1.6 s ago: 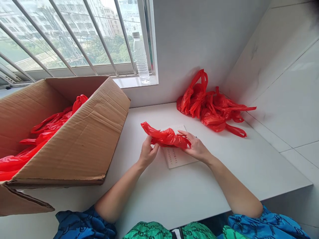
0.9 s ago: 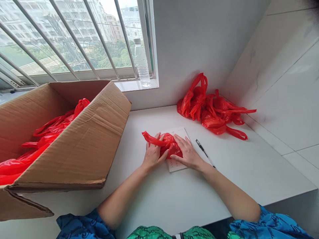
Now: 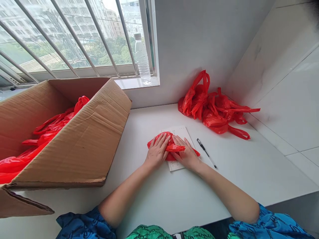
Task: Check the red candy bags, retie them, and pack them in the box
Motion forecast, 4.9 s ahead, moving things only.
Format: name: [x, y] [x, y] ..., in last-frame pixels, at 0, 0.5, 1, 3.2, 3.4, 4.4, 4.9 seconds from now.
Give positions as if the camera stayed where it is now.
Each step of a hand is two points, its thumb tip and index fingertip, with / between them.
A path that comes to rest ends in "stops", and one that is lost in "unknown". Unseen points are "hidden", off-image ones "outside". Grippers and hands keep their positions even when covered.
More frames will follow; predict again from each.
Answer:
red plastic candy bag: [169, 147] [168, 149] [175, 173] hidden hidden hidden hidden
red plastic candy bag: [216, 123] [216, 123] [216, 123] [216, 123] [216, 123] [171, 144] [172, 144]
right hand: [172, 151]/[171, 137] [172, 154]/[171, 138] [179, 165]/[176, 163] [227, 112]/[225, 112] [223, 115]/[224, 117] [184, 135]/[180, 130] [172, 146]/[174, 131]

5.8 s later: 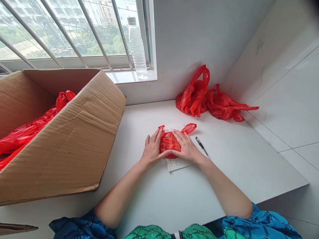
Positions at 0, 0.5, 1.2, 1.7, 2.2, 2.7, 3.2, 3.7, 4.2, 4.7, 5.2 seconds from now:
red plastic candy bag: [169, 143] [170, 146] [176, 142] [172, 143] [171, 144] [171, 145] [172, 143] [173, 141] [174, 139] [174, 143] [172, 142]
left hand: [170, 148]/[162, 129] [163, 141]/[162, 144] [157, 140]/[153, 134] [162, 138]/[164, 139] [159, 136]/[165, 137] [159, 136]/[165, 138] [159, 137]/[163, 139] [162, 142]/[166, 142] [165, 141]/[164, 138] [170, 140]/[171, 132] [171, 146]/[171, 133]
right hand: [169, 151]/[171, 131] [175, 142]/[177, 141] [187, 133]/[182, 134] [198, 126]/[177, 130] [183, 136]/[179, 132] [182, 137]/[179, 132] [183, 136]/[182, 129] [188, 137]/[193, 140] [188, 140]/[186, 141] [181, 138]/[180, 133] [171, 143]/[173, 131]

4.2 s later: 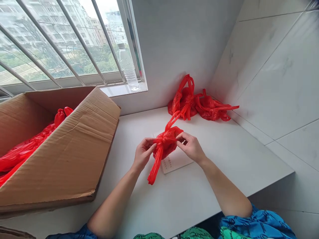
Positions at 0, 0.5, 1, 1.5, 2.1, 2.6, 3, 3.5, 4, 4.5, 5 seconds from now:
left hand: [157, 144]/[156, 143] [162, 144]/[163, 136] [165, 150]/[164, 137] stops
right hand: [178, 142]/[176, 143] [171, 141]/[171, 136] [165, 147]/[166, 136] stops

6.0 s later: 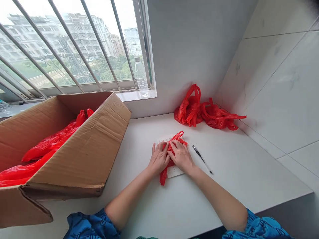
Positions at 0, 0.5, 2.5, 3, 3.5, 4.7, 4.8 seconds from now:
red plastic candy bag: [215, 117] [215, 117] [215, 117] [215, 117] [215, 121] [169, 150] [170, 150]
left hand: [169, 153]/[171, 143] [176, 156]/[170, 150] unknown
right hand: [169, 151]/[170, 142] [186, 143]/[185, 138] [175, 148]/[172, 146] [205, 123]/[203, 123] [221, 110]/[216, 112] [180, 143]/[176, 141] [180, 143]/[177, 140]

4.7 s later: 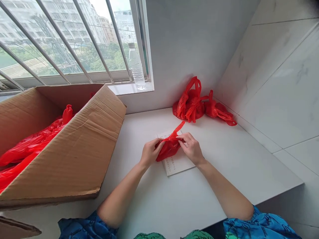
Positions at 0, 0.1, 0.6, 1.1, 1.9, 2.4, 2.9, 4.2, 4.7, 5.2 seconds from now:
red plastic candy bag: [168, 147] [169, 147] [169, 146] [173, 152] [177, 153] [181, 156] [177, 151] [176, 159] stops
left hand: [164, 142]/[166, 143] [164, 142]/[167, 145] [157, 138]/[158, 141] [169, 144]/[170, 144] [149, 140]/[149, 140] [149, 164]/[149, 173] [184, 170]/[174, 161] [166, 169]/[160, 163] [167, 165]/[163, 154] [169, 148]/[166, 153]
right hand: [181, 141]/[176, 139] [181, 140]/[177, 137] [186, 138]/[184, 140] [178, 141]/[177, 142] [219, 138]/[218, 123] [184, 161]/[185, 155] [184, 152]/[180, 156] [181, 144]/[183, 150] [184, 158]/[174, 147] [173, 157]/[173, 145]

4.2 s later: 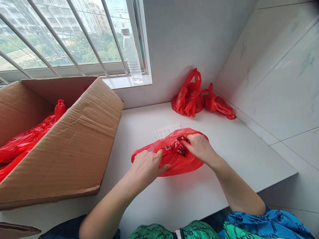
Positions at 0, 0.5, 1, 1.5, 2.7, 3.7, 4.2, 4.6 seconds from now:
left hand: [166, 165]/[159, 158] [167, 160]/[163, 149] [169, 144]/[166, 148] [165, 141]/[161, 151] [164, 151]/[166, 145] [159, 153]/[157, 147] [159, 156]/[160, 146] [162, 158]/[167, 142]
right hand: [181, 139]/[183, 145] [184, 153]/[174, 142] [174, 152]/[172, 140] [178, 148]/[174, 154] [170, 148]/[169, 149] [169, 155]/[166, 153] [178, 153]/[172, 147] [201, 157]/[202, 155]

